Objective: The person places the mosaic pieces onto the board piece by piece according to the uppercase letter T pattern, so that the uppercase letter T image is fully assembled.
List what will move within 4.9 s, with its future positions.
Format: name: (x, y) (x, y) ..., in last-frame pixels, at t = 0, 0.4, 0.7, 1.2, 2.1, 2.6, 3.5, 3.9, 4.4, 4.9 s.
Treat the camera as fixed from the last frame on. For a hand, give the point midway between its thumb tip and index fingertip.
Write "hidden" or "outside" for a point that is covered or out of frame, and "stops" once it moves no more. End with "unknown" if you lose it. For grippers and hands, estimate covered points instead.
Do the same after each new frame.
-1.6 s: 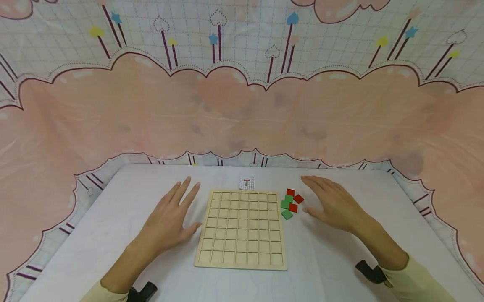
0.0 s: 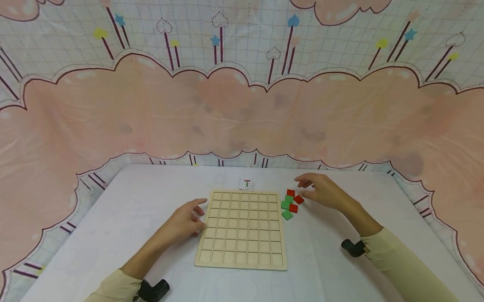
red square tile: (290, 193) (290, 193) (290, 193) (290, 193) (290, 191) (291, 191) (291, 190) (284, 189) (276, 189) (268, 190)
right hand: (292, 187) (291, 188) (289, 189) (286, 191) (285, 193) (284, 193) (284, 193) (277, 192) (271, 191) (263, 192)

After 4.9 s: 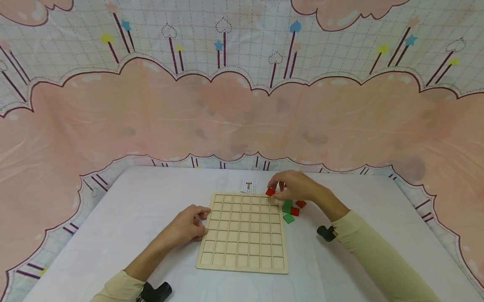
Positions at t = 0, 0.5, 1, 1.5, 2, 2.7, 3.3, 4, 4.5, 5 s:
red square tile: (270, 192) (262, 193) (255, 196) (249, 200) (244, 202) (238, 205) stops
right hand: (264, 194) (256, 195) (249, 198) (244, 202) (239, 204) (233, 207) (231, 208) (242, 202) (257, 205) (271, 209)

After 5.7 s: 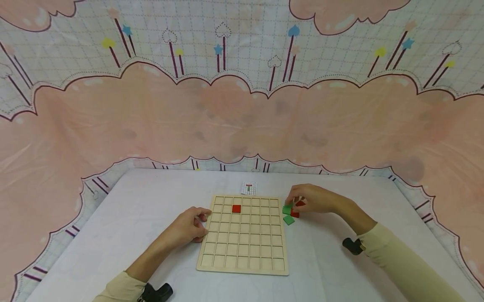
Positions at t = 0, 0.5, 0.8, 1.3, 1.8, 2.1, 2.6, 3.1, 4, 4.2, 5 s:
red square tile: (300, 204) (300, 204) (300, 205) (301, 205) (301, 204) (301, 204) (300, 205) (299, 202) (288, 198) (285, 198) (273, 199)
right hand: (284, 209) (292, 208) (294, 207) (296, 206) (296, 205) (295, 206) (296, 207) (295, 205) (284, 200) (281, 200) (268, 201)

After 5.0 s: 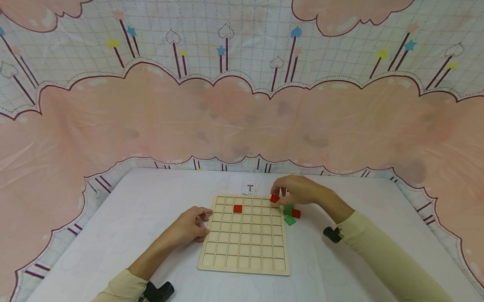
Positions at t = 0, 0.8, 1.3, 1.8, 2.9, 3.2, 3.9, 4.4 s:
red square tile: (275, 199) (263, 201) (257, 204) (252, 206) (247, 209) stops
right hand: (269, 201) (257, 203) (251, 206) (246, 209) (243, 209) (247, 208) (261, 203) (272, 208)

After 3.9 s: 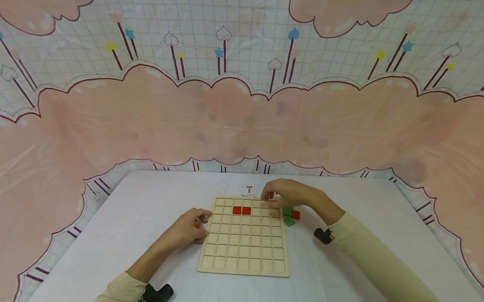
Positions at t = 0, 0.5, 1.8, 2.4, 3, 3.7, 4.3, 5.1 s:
right hand: (260, 205) (271, 209) (290, 216) (292, 216) (293, 217) (292, 217) (293, 216) (285, 211)

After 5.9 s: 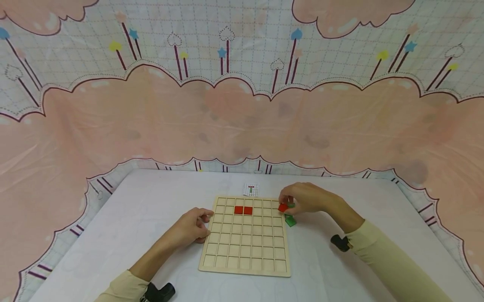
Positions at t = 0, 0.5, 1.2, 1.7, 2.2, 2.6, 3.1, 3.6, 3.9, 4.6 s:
red square tile: (283, 207) (277, 207) (272, 209) (268, 210) (265, 210) (262, 210) (260, 211) stops
right hand: (278, 210) (272, 210) (265, 211) (261, 211) (258, 212) (257, 213) (255, 212) (252, 212) (252, 212) (256, 211)

